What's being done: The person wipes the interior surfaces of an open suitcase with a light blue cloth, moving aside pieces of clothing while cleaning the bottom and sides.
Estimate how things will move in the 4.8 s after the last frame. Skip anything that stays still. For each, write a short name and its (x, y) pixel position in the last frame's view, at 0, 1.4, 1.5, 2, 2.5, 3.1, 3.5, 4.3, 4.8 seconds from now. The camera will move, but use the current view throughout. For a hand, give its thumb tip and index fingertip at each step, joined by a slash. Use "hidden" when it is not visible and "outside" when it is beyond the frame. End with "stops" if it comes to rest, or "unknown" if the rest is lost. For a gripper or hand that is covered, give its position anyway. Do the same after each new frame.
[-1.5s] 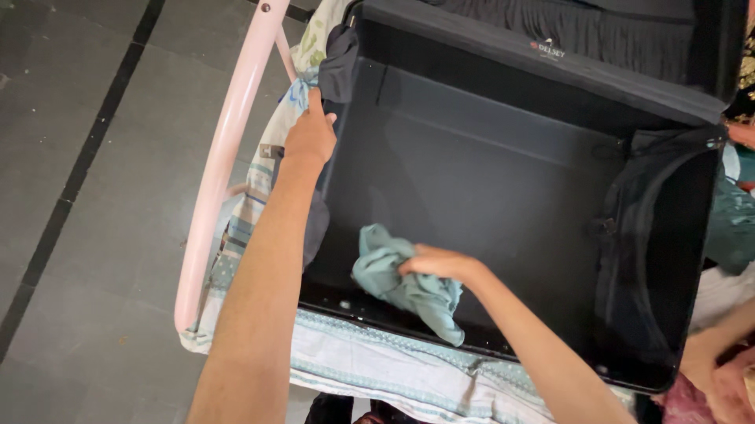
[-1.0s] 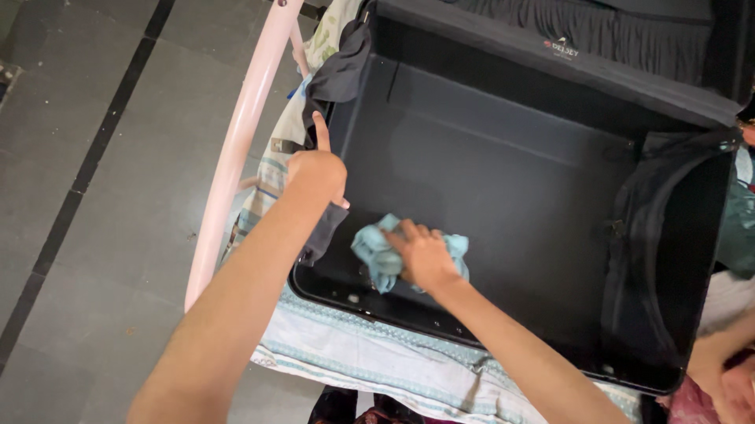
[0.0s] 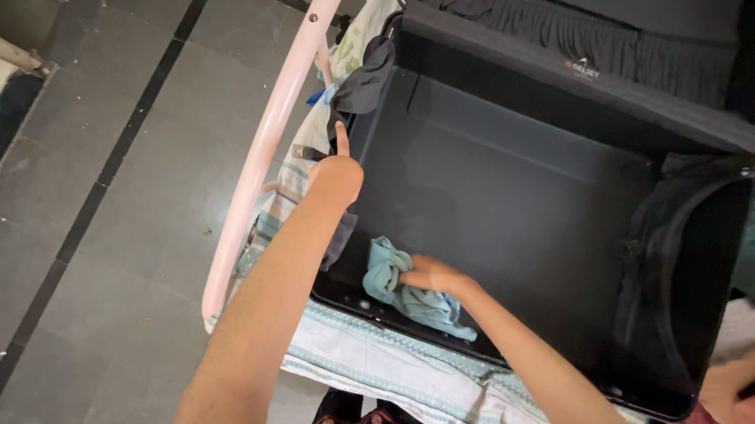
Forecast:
light blue cloth: (410, 291) (410, 289) (410, 284) (392, 275) (410, 286) (404, 283) (400, 281) (389, 281) (415, 261)
left hand: (336, 200)/(347, 175) (336, 193)/(353, 171) (335, 194)/(351, 169) (337, 201)/(351, 165) (331, 198)/(354, 165) (345, 195)/(353, 171) (345, 194)/(351, 172) (334, 198)/(336, 129) (337, 200)/(338, 127)
right hand: (400, 279)/(404, 277) (404, 272)/(400, 268) (404, 267)/(401, 261) (396, 277)/(376, 253) (399, 266)/(399, 261) (388, 266)/(386, 271) (385, 269)/(371, 266) (370, 281)/(372, 274) (399, 259)/(401, 250)

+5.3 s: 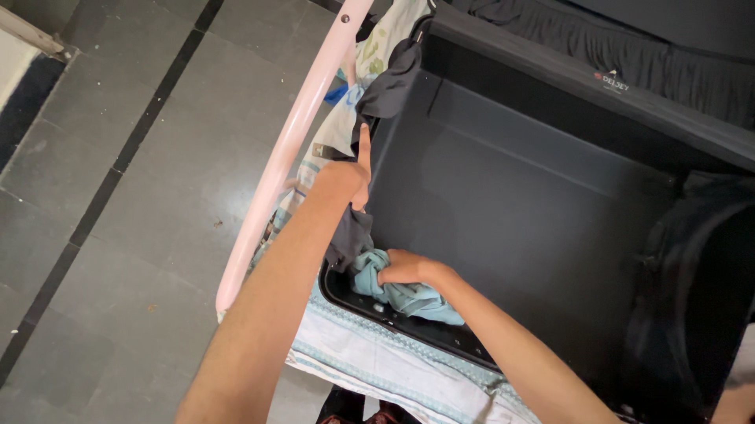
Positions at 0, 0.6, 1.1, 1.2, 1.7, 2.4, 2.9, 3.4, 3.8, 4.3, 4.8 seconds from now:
light blue cloth: (402, 290) (396, 287) (393, 285) (388, 283) (372, 334) (428, 234) (412, 264) (405, 289) (394, 284) (393, 281) (386, 287)
left hand: (353, 206)/(358, 128) (357, 210)/(361, 129) (356, 207)/(358, 129) (355, 206)/(357, 130) (361, 207)/(362, 127) (361, 208)/(360, 124) (366, 214)/(361, 128) (369, 228)/(365, 145) (351, 262)/(353, 175) (361, 257)/(358, 177) (363, 234)/(353, 175)
right hand: (381, 282)/(381, 276) (382, 269)/(379, 278) (380, 268)/(374, 279) (378, 272)/(374, 282) (346, 370)/(326, 318) (408, 237)/(411, 201) (397, 288)/(380, 258) (381, 277)/(382, 265) (377, 270)/(372, 269) (382, 258)/(374, 267) (386, 268)/(371, 259)

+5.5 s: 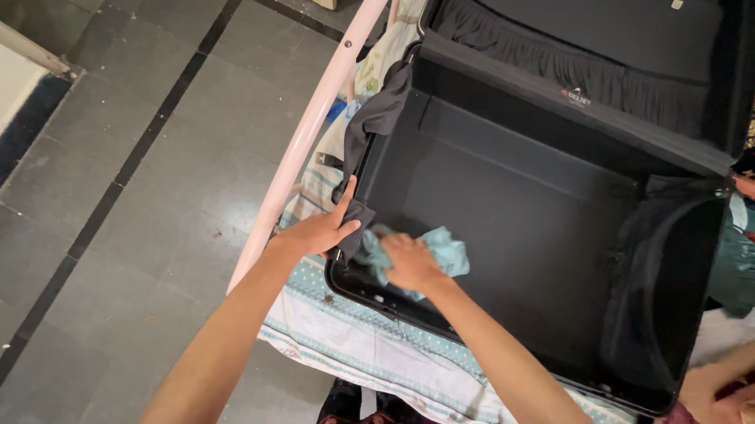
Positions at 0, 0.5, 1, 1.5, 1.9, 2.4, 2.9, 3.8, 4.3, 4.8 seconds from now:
light blue cloth: (413, 257) (397, 282) (379, 277) (401, 262) (422, 247) (395, 255) (411, 253) (411, 243) (423, 238) (412, 255)
left hand: (357, 228)/(349, 180) (356, 227)/(350, 180) (354, 224)/(349, 176) (358, 222)/(349, 173) (357, 225)/(349, 174) (359, 227)/(353, 177) (353, 226)/(346, 175) (353, 225)/(347, 176) (352, 219)/(347, 175) (320, 209)/(337, 192)
right hand: (388, 268)/(384, 238) (374, 276)/(363, 271) (382, 269)/(372, 272) (414, 241)/(398, 244) (410, 251)/(405, 222) (387, 282)/(360, 261) (410, 256)/(390, 231) (406, 269)/(375, 255) (420, 254)/(402, 232) (416, 293)/(378, 280)

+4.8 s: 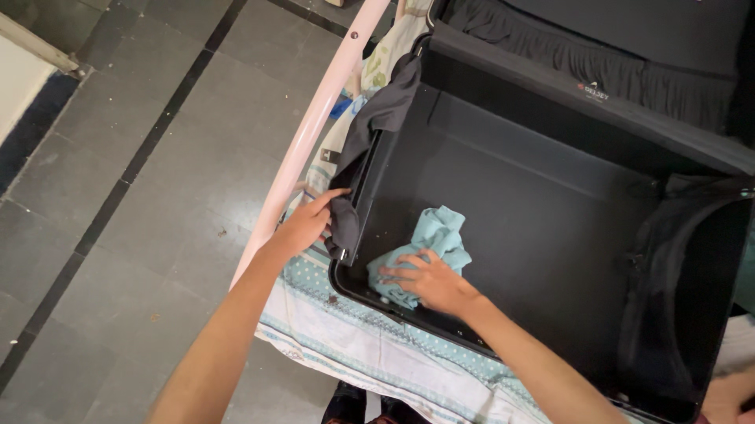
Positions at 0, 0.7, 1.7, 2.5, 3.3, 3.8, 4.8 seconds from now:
light blue cloth: (421, 257) (442, 252) (389, 210) (376, 157) (399, 172) (534, 238) (476, 200)
dark gray fabric flap: (355, 155) (361, 152) (366, 156) (347, 239) (371, 123) (366, 147) (370, 149)
left hand: (328, 210)/(345, 192) (367, 228)/(351, 171) (366, 219)/(357, 182) (374, 210)/(360, 186) (367, 218)/(349, 188) stops
right hand: (425, 296)/(387, 282) (446, 296)/(403, 271) (393, 193)/(399, 176) (389, 128)/(375, 121) (436, 160)/(425, 160) (504, 227)/(542, 206) (475, 210)/(503, 187)

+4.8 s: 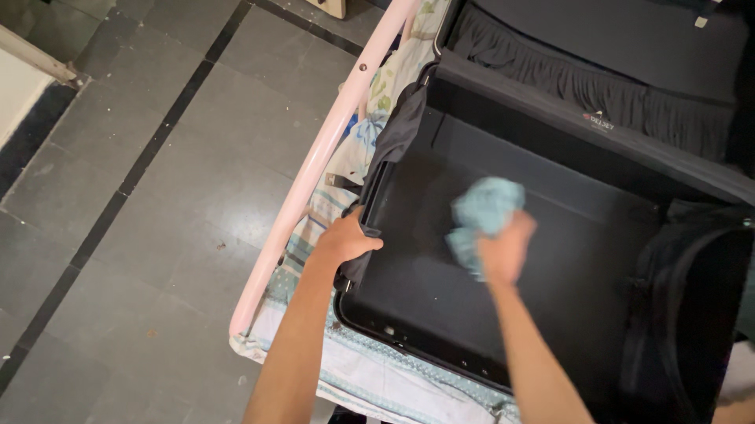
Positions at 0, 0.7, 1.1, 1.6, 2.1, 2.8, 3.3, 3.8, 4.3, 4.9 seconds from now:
light blue cloth: (485, 224) (415, 224) (539, 266) (589, 370) (432, 309) (609, 308) (568, 233) (560, 230) (568, 208) (462, 162)
left hand: (379, 246)/(362, 209) (376, 244)/(364, 207) (369, 250)/(358, 213) (388, 224)/(375, 173) (439, 243)/(468, 215) (486, 256)/(523, 244) (509, 250)/(555, 232) (510, 243)/(556, 217) (548, 221)/(578, 205) (445, 159)/(455, 141)
right hand: (484, 234)/(512, 212) (420, 233)/(436, 196) (525, 270)/(561, 245) (559, 388)/(609, 356) (411, 334)/(446, 288) (578, 314)/(630, 309) (564, 262)/(586, 233) (557, 247)/(561, 221) (546, 226)/(578, 204) (457, 180)/(454, 154)

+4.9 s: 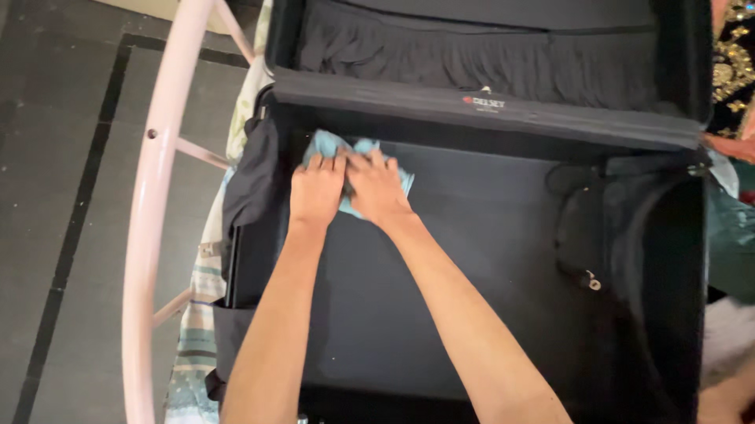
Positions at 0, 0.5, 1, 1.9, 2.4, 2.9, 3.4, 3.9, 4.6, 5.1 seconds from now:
light blue cloth: (356, 173) (329, 152) (336, 195) (359, 256) (362, 251) (382, 341) (345, 325) (345, 223) (307, 263) (299, 279)
left hand: (335, 177)/(338, 152) (310, 164)/(313, 141) (323, 204)/(315, 176) (361, 248)/(355, 230) (372, 263)/(373, 239) (379, 349)/(364, 314) (324, 293)/(321, 290) (362, 252)/(362, 226) (324, 275)/(313, 248) (313, 314)/(290, 287)
right hand: (359, 195)/(345, 167) (333, 181)/(312, 148) (338, 211)/(319, 179) (368, 279)/(358, 249) (362, 291)/(360, 248) (394, 347)/(373, 315) (346, 335)/(323, 319) (346, 265)/(360, 225) (308, 285)/(318, 270) (315, 281)/(323, 271)

